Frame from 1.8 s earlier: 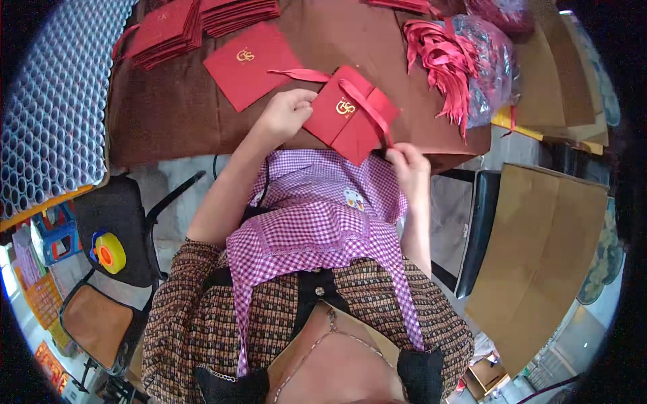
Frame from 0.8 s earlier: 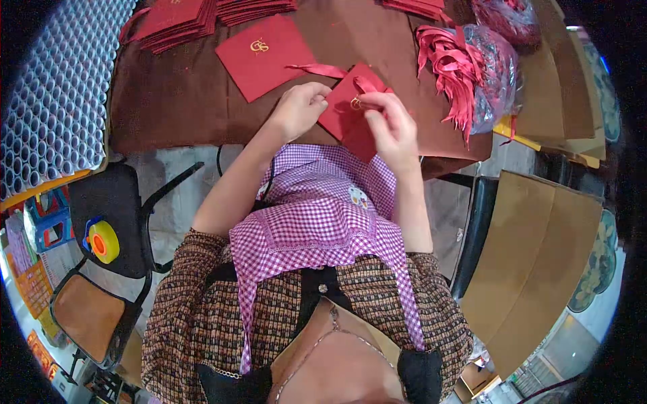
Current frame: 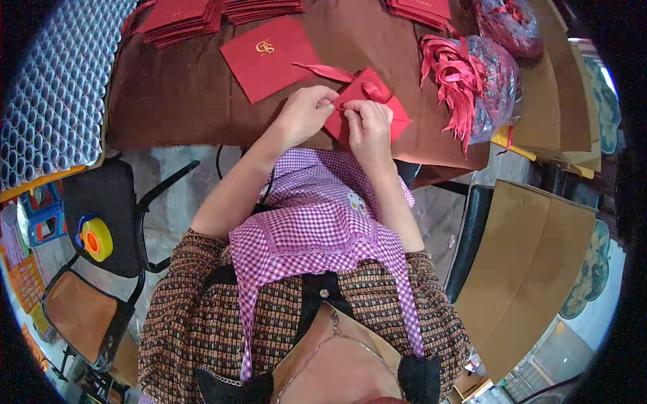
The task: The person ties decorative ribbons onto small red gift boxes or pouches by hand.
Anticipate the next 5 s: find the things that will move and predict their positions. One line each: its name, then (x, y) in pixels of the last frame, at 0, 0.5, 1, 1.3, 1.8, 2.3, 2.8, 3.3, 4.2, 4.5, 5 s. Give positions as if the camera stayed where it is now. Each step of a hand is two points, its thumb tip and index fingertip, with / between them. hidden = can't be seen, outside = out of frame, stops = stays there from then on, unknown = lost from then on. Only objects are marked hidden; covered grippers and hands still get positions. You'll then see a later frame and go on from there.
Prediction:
red paper gift bag with gold logo: (372, 101) (382, 104) (386, 111) (356, 130) (362, 156) (361, 170) (363, 160) (358, 164) (376, 121) (365, 129) (349, 129)
red satin ribbon: (372, 91) (370, 90) (375, 95) (350, 116) (356, 144) (342, 136) (360, 119) (371, 145) (337, 95) (325, 79) (323, 86)
left hand: (330, 104)/(334, 97) (330, 107)/(334, 97) (336, 109)/(340, 103) (333, 112)/(335, 103) (335, 136)/(341, 131) (318, 111)/(320, 111) (343, 149)/(351, 145) (332, 146)/(342, 142) (339, 103)/(340, 86) (329, 105)/(323, 98) (327, 106)/(328, 98)
right hand: (348, 113)/(350, 108) (349, 111)/(351, 105) (345, 116)/(348, 112) (362, 107)/(356, 96) (360, 126)/(357, 123) (371, 146)/(367, 145) (375, 133)/(375, 129) (409, 95)/(405, 99) (383, 158)/(393, 125) (391, 143)/(382, 127) (428, 86)/(425, 78)

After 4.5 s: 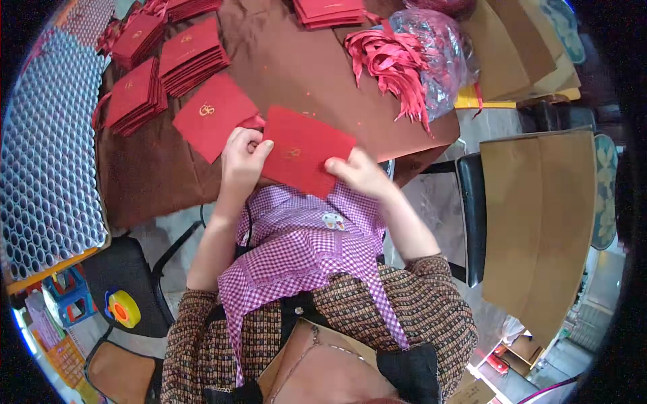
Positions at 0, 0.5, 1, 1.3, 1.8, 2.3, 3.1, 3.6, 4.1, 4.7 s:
red paper gift bag with gold logo: (305, 151) (296, 156) (294, 164) (292, 166) (290, 168) (289, 173) (299, 180) (303, 184) (309, 180) (312, 176)
red satin ribbon: (255, 122) (260, 127) (246, 134) (243, 136) (241, 139) (241, 142) (252, 146) (254, 146) (254, 182) (258, 148)
red satin ribbon: hidden hidden (304, 81) (304, 84) (303, 84) (302, 91) (301, 153) (304, 157) (272, 141) (283, 136)
left hand: (268, 143)/(261, 138) (269, 143)/(270, 135) (272, 143)/(270, 134) (272, 144)/(270, 134) (275, 147)/(273, 136) (276, 146)/(274, 134) (276, 158)/(286, 148) (284, 154)/(286, 150) (244, 142)/(248, 145) (268, 174)/(265, 169)
right hand: (331, 156)/(321, 144) (365, 83)/(359, 77) (295, 134)/(295, 130) (289, 133)/(289, 129) (284, 135)/(292, 132) (283, 135)/(292, 134) (295, 140)/(287, 136) (293, 143)/(291, 141) (303, 137)/(301, 134) (304, 134)/(296, 131)

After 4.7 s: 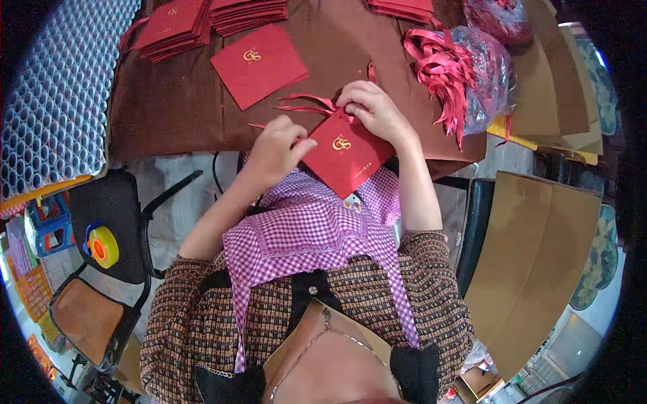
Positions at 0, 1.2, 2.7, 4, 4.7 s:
red paper gift bag with gold logo: (347, 151) (357, 126) (356, 129) (340, 165) (347, 169)
red satin ribbon: (299, 108) (305, 101) (301, 100) hidden (295, 147)
red satin ribbon: (329, 104) (345, 118) (342, 120) (331, 156) (319, 132)
left hand: (303, 137)/(300, 132) (311, 127)/(312, 120) (308, 132)/(314, 122) (317, 147)/(323, 140) (295, 111)/(298, 111)
right hand: (350, 108)/(343, 103) (328, 144)/(332, 140) (319, 143)/(327, 144) (344, 138)/(339, 134) (353, 144)/(350, 142)

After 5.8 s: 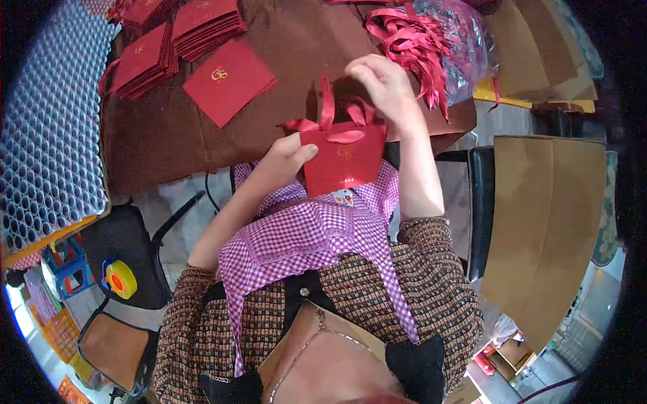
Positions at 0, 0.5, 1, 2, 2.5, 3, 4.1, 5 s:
red paper gift bag with gold logo: (344, 160) (345, 149) (311, 84) outside outside outside outside outside
red paper gift bag with gold logo: (228, 82) (228, 82) (228, 82) (228, 82) (228, 82) (228, 82) (234, 83) (262, 95)
red satin ribbon: (344, 136) (342, 120) (301, 54) outside outside outside outside outside
red satin ribbon: hidden hidden hidden hidden hidden hidden (345, 68) (346, 45)
left hand: (316, 152)/(323, 144) (313, 142)/(323, 139) (274, 77)/(292, 68) outside outside outside (205, 87)/(192, 79) (241, 100)/(226, 77)
right hand: (355, 67)/(354, 68) (360, 88)/(362, 100) (351, 131)/(327, 94) outside outside outside (370, 36)/(370, 25) (321, 76)/(319, 68)

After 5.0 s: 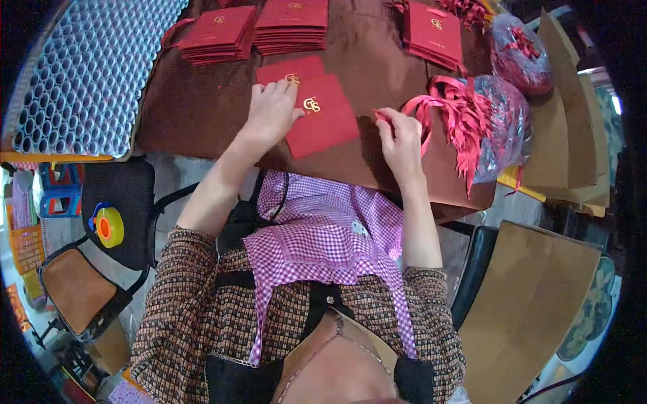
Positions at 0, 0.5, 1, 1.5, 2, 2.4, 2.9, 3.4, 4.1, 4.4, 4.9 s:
red paper gift bag with gold logo: (319, 115) (338, 144) (337, 153) (339, 160) (336, 162) (336, 166) (335, 167) (338, 170) (336, 168) (338, 174) (347, 180)
red satin ribbon: (412, 103) (400, 116) (399, 117) (396, 117) (393, 120) (392, 122) (393, 122) (392, 126) (388, 123) (393, 124) (363, 160)
left hand: (299, 113)/(295, 86) (328, 129)/(318, 109) (330, 127)/(324, 119) (334, 138)/(334, 129) (335, 139)/(338, 128) (334, 144)/(343, 128) (337, 145)/(343, 128) (336, 149)/(344, 134) (338, 148)/(344, 130) (341, 149)/(347, 131) (342, 155)/(354, 139)
right hand: (381, 122)/(382, 114) (356, 143)/(360, 140) (359, 144)/(363, 142) (361, 140)/(365, 141) (355, 141)/(360, 142) (358, 145)/(363, 148) (356, 145)/(362, 149) (358, 144)/(363, 147) (355, 146)/(361, 151) (352, 148)/(358, 150) (376, 148)/(371, 137)

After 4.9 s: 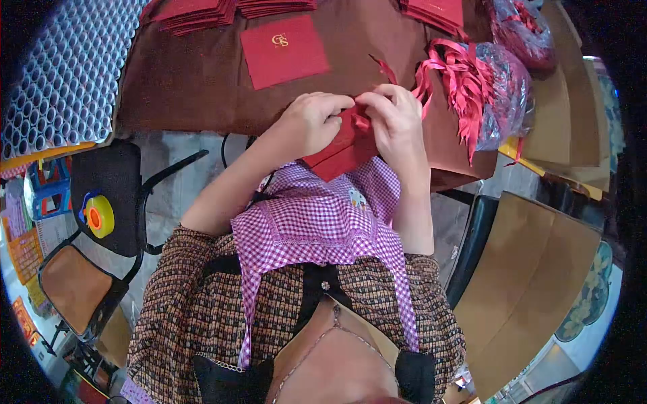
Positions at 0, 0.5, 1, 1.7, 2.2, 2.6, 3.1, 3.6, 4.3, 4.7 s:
red paper gift bag with gold logo: (344, 143) (344, 147) (345, 140) (342, 137) (341, 132) (340, 131) (354, 113) (364, 111) (370, 111) (352, 146)
red satin ribbon: (361, 121) (363, 125) (330, 89) (366, 109) (354, 100) (358, 101) (358, 101) (355, 101) (360, 101) (325, 99)
left hand: (338, 116)/(350, 98) (343, 117)/(347, 111) (287, 74)/(288, 67) (307, 120)/(315, 106) (312, 115)/(316, 107) (314, 113)/(317, 105) (314, 112)/(317, 106) (315, 111)/(319, 103) (321, 111)/(324, 103) (318, 126)/(326, 121)
right hand: (375, 109)/(370, 96) (371, 114)/(368, 108) (369, 104)/(367, 98) (395, 70)/(398, 70) (343, 123)/(347, 120) (336, 122)/(339, 117) (329, 121)/(336, 119) (327, 118)/(333, 121) (331, 116)/(339, 120) (346, 117)/(342, 114)

